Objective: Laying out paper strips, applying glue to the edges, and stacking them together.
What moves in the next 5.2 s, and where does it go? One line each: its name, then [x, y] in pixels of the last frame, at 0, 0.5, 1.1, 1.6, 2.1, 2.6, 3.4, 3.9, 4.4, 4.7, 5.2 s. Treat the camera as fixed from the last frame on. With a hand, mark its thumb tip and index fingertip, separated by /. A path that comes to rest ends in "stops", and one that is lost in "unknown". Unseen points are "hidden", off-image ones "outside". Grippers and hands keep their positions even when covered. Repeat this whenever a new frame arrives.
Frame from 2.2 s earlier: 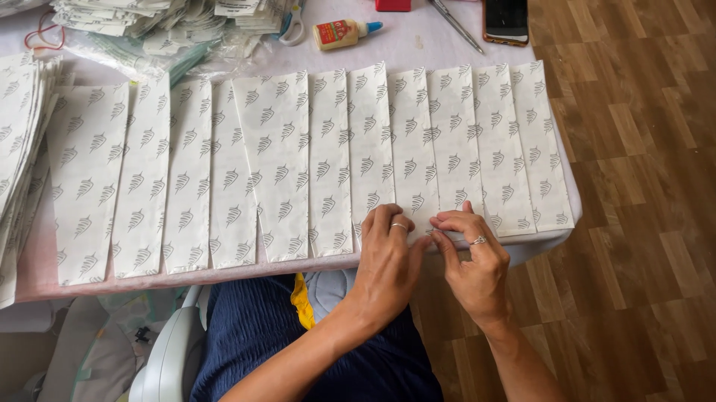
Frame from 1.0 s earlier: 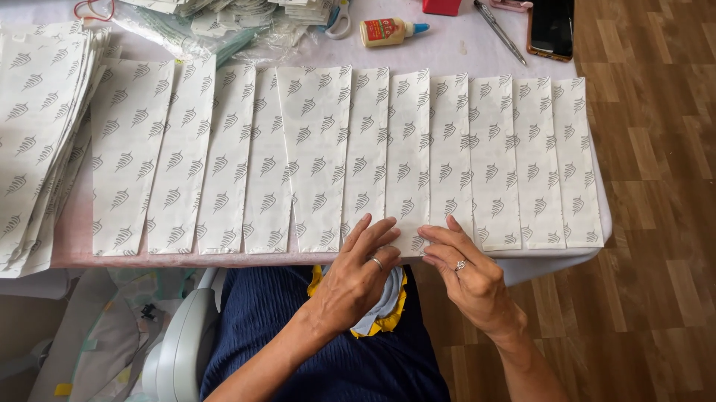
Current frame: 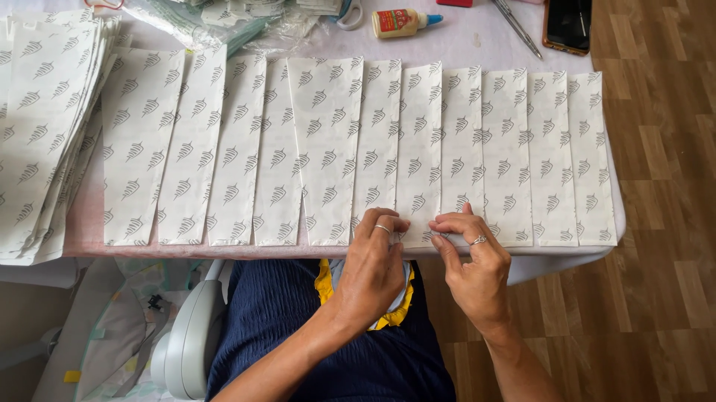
left hand: [399, 244]/[405, 231] [381, 248]/[407, 231] [354, 251]/[353, 250] [361, 241]/[353, 241] [360, 237]/[354, 230] [359, 254]/[350, 241] [302, 248]/[305, 251] [316, 242]/[309, 247] [308, 233]/[308, 230] [318, 237]/[307, 229] [291, 258]/[307, 232]
right hand: [431, 232]/[436, 230] [441, 231]/[434, 227] [387, 251]/[385, 241] [379, 240]/[388, 239] [383, 233]/[383, 228] [387, 231]/[375, 223] [339, 250]/[337, 247] [331, 237]/[341, 244] [334, 232]/[332, 229] [333, 235]/[331, 233] [340, 235]/[330, 228]

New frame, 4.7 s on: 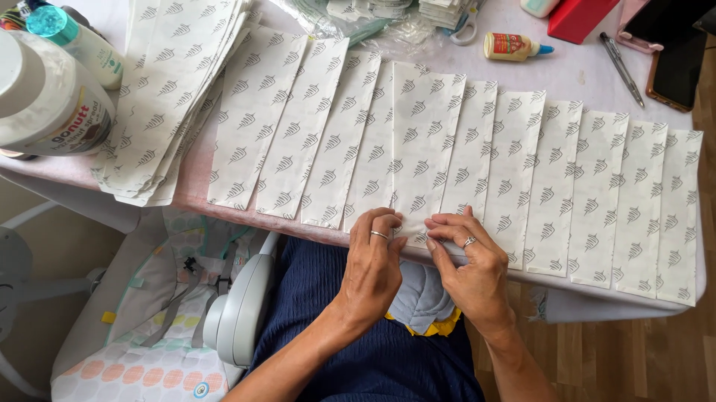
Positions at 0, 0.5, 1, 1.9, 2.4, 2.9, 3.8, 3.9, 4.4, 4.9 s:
left hand: [404, 235]/[399, 225] [375, 249]/[400, 228] [341, 237]/[346, 227] [343, 227]/[342, 221] [344, 227]/[339, 213] [333, 240]/[340, 229] [296, 221]/[294, 222] [307, 216]/[296, 222] [293, 213]/[292, 206] [298, 212]/[291, 202]
right hand: [425, 236]/[426, 233] [431, 237]/[425, 228] [376, 242]/[374, 231] [374, 227]/[374, 222] [379, 226]/[374, 223] [387, 231]/[370, 219] [330, 222]/[326, 225] [325, 221]/[330, 227] [327, 221]/[325, 211] [325, 222]/[325, 211]

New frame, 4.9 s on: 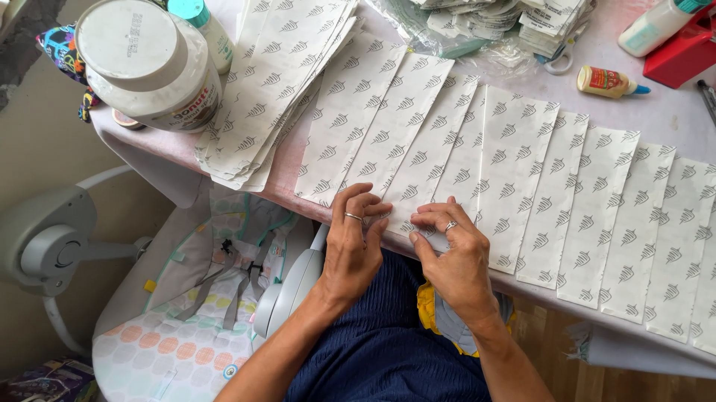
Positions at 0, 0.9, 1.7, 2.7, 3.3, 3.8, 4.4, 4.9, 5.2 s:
left hand: [382, 217]/[380, 207] [341, 215]/[346, 196] [345, 208]/[337, 200] [337, 199]/[336, 189] [295, 200]/[298, 180] [291, 194]/[289, 196] [296, 191]/[291, 185] [296, 186]/[277, 171] [295, 181]/[290, 174]
right hand: [408, 231]/[412, 220] [360, 224]/[365, 213] [368, 214]/[376, 211] [361, 214]/[372, 206] [319, 213]/[321, 197] [317, 204]/[322, 208] [318, 201]/[325, 191] [326, 201]/[329, 194] [319, 199]/[331, 190]

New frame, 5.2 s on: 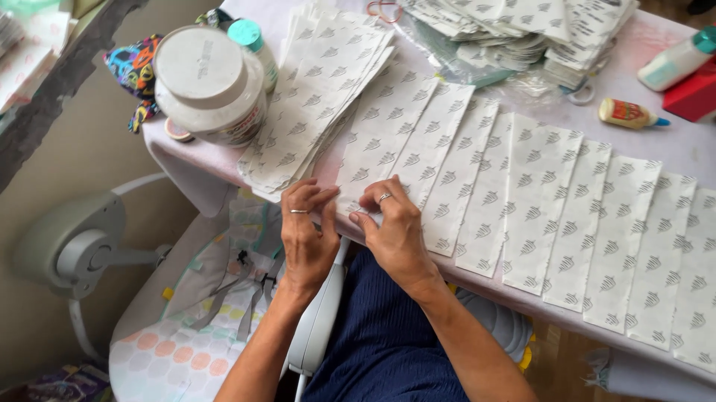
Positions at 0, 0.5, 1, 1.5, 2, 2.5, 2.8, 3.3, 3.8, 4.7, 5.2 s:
bunch of white leaf-printed paper strips: [546, 210] [546, 210] [546, 210] [546, 210] [546, 210] [546, 210] [546, 210] [546, 210] [541, 214] [524, 215] [536, 219]
left hand: [331, 197]/[328, 190] [339, 209]/[345, 203] [490, 358]/[504, 318] [483, 339]/[475, 327] [470, 334]/[490, 332] [468, 329]/[458, 324] [473, 332]/[462, 326] [524, 393]/[473, 347] [440, 169]/[410, 117] [565, 204]/[505, 162] [558, 217]/[505, 182]
right hand: [350, 215]/[363, 207] [389, 245]/[389, 218] [488, 348]/[500, 322] [487, 341]/[501, 345] [501, 344]/[507, 347] [501, 336]/[507, 341] [505, 336]/[512, 342] outside outside [554, 233]/[604, 214] [589, 236]/[621, 203]

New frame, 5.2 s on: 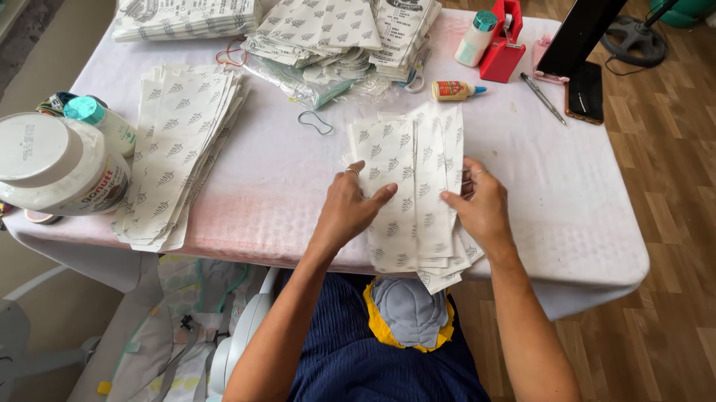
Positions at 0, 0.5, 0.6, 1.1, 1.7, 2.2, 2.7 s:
bunch of white leaf-printed paper strips: [412, 195] [415, 197] [413, 199] [406, 192] [378, 186] [391, 192] [419, 209]
left hand: [396, 187]/[359, 171] [406, 197]/[371, 176] [405, 215]/[366, 189] [404, 213]/[371, 190] [390, 210]/[364, 186] [388, 201]/[354, 180] [353, 222]/[315, 179]
right hand: [443, 195]/[457, 161] [433, 183]/[457, 151] [430, 191]/[460, 158] [415, 199]/[428, 167] [433, 179]/[427, 178] [458, 219]/[497, 159] [476, 219]/[494, 194]

